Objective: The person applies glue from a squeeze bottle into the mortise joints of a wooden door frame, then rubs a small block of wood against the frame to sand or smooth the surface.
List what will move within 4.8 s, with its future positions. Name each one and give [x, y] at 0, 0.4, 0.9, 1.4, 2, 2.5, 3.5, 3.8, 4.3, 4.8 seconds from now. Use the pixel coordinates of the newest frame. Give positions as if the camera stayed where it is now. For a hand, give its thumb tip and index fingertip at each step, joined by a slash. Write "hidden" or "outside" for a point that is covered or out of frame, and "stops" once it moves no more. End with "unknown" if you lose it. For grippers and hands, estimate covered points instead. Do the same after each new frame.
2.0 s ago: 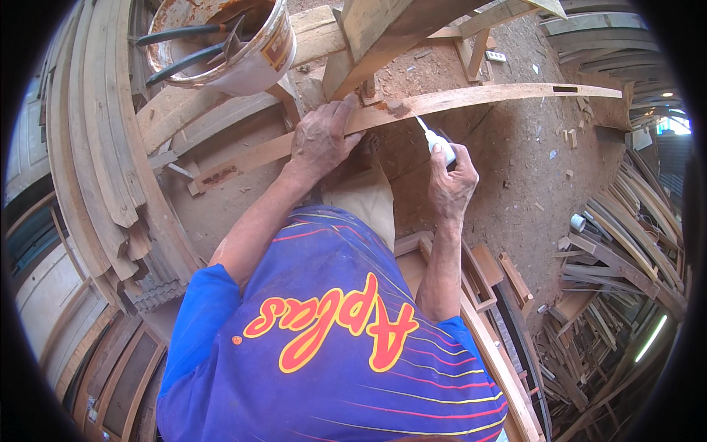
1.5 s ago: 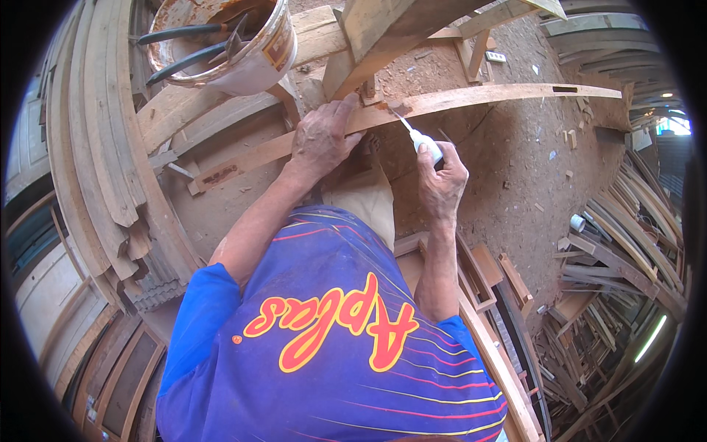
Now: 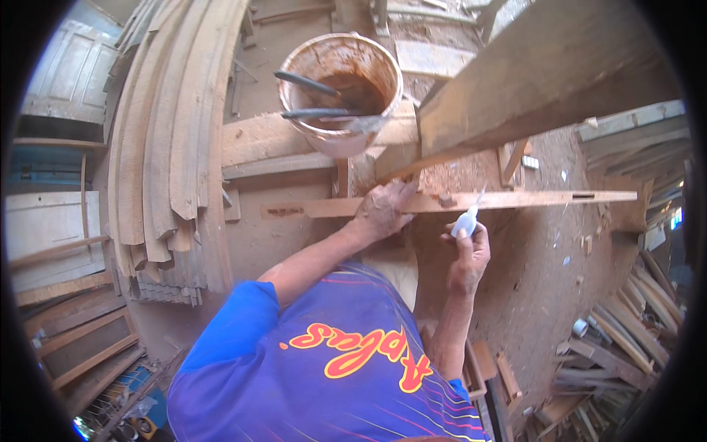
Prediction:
white glue squeeze bottle: [465, 224] [410, 64] hidden hidden hidden hidden hidden hidden hidden hidden
left hand: [412, 215]/[414, 185] [415, 202]/[413, 171] [412, 188]/[403, 157] [408, 181]/[401, 155] [387, 170]/[383, 142] [417, 252]/[405, 238] [568, 175]/[578, 155] [554, 171]/[569, 146] [560, 165]/[561, 143] [561, 157]/[551, 139]
right hand: [465, 229]/[464, 219] [411, 74]/[409, 60] [330, 80]/[342, 82] [344, 63]/[357, 70] [441, 297]/[444, 299] [436, 334]/[433, 336] [476, 331]/[470, 333] [525, 321]/[520, 322] [559, 301]/[554, 301] [543, 298]/[539, 303]

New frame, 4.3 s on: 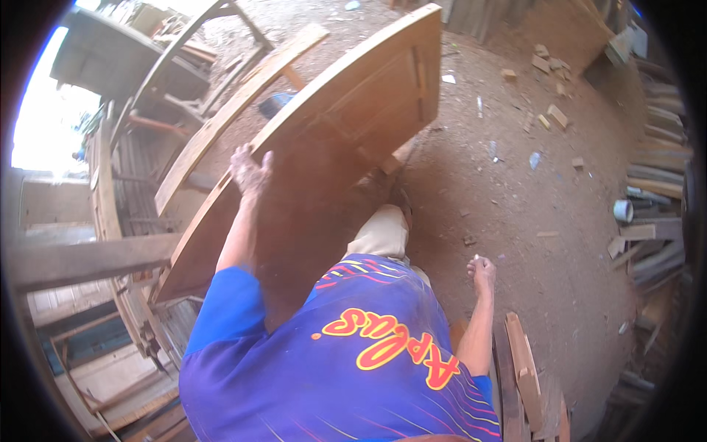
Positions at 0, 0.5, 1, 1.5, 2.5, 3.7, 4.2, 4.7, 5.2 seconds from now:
left hand: [270, 154]/[247, 142] [256, 152]/[236, 153] [392, 47]/[366, 28] [436, 43]/[416, 19] [427, 44]/[419, 22] [435, 38]/[418, 19] [439, 159]/[428, 156] [419, 240]/[422, 242] [449, 213]/[450, 217]
right hand: [477, 256]/[473, 259] [472, 254]/[469, 263] [506, 165]/[504, 171] [519, 129]/[520, 136] [501, 130]/[502, 137] [491, 127]/[494, 133] [493, 144]/[496, 149] [480, 120]/[486, 124] [432, 25]/[423, 17]

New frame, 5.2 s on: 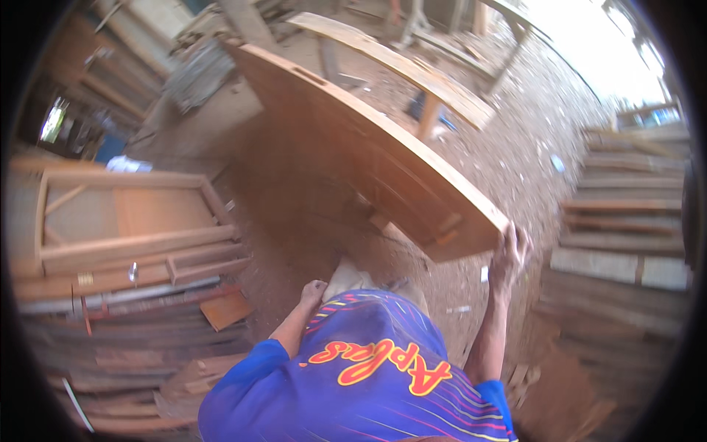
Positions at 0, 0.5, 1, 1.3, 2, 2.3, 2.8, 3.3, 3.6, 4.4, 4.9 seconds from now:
left hand: [325, 281]/[324, 283] [318, 282]/[318, 285] [277, 263]/[279, 268] [275, 239]/[277, 243] [247, 229]/[251, 234] [242, 207]/[245, 212] [231, 157]/[233, 163] [238, 137]/[239, 143] [238, 114]/[240, 117] [235, 58]/[236, 46] [234, 55]/[235, 45]
right hand: [503, 238]/[511, 225] [501, 235]/[510, 227] [419, 186]/[421, 179] [357, 145]/[356, 140] [267, 77]/[270, 77] [269, 80]/[276, 82] [276, 103]/[284, 106] [265, 93]/[273, 96] [258, 85]/[267, 87] [240, 18]/[242, 21] [242, 25]/[252, 19]

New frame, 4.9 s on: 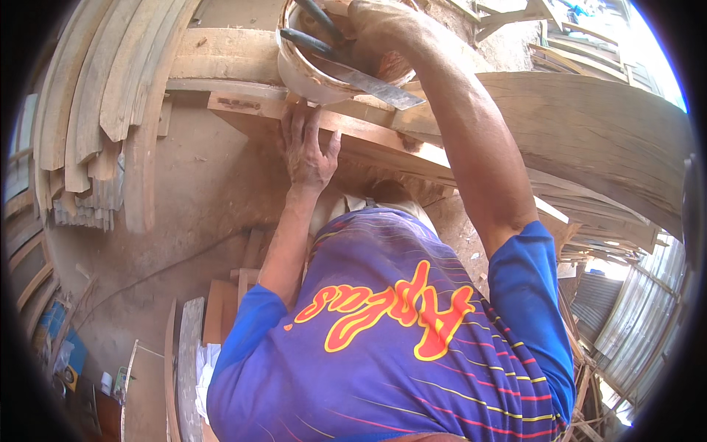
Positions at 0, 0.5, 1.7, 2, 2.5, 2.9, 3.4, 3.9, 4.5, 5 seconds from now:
small wooden sanding block: hidden hidden [509, 250] [521, 236] [541, 203] [562, 217] [564, 217] [559, 222] [568, 222] [541, 212]
left hand: [338, 134]/[319, 105] [336, 133]/[319, 105] [510, 249]/[507, 230] [498, 197]/[509, 177] [493, 192]/[495, 172] [485, 189]/[485, 177] [476, 189]/[478, 176] [481, 188]/[483, 176] [496, 194]/[499, 167] [549, 205]/[541, 193]
right hand: [346, 51]/[349, 21] [385, 7]/outside [510, 257]/[508, 249] [520, 236]/[520, 239] [538, 204]/[540, 204] [561, 216]/[563, 218] [562, 214]/[563, 216] [558, 221]/[559, 224] [568, 219]/[565, 223] [553, 216]/[556, 211]

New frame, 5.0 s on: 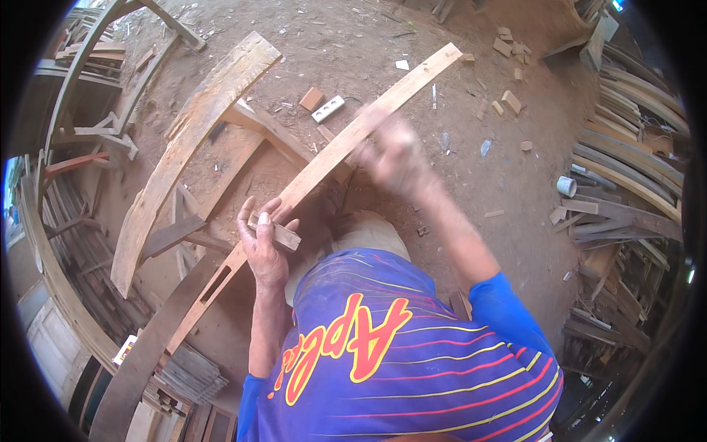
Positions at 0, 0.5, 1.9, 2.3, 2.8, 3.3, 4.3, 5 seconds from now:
small wooden sanding block: [276, 232] [253, 266] [369, 229] [453, 41] [437, 66] [473, 79] [398, 127] [415, 93]
left hand: [263, 214]/[253, 198] [236, 251]/[224, 242] [362, 252]/[339, 240] [359, 141]/[318, 130] [364, 141]/[329, 140] [369, 156]/[351, 152] [371, 149]/[340, 148] [360, 161]/[326, 142]
right hand: [352, 151]/[358, 119] [406, 100]/[420, 69] [381, 232]/[370, 223] [458, 44]/[448, 30] [445, 70]/[423, 62] [472, 81]/[456, 78] [405, 135]/[389, 122] [422, 100]/[413, 86]

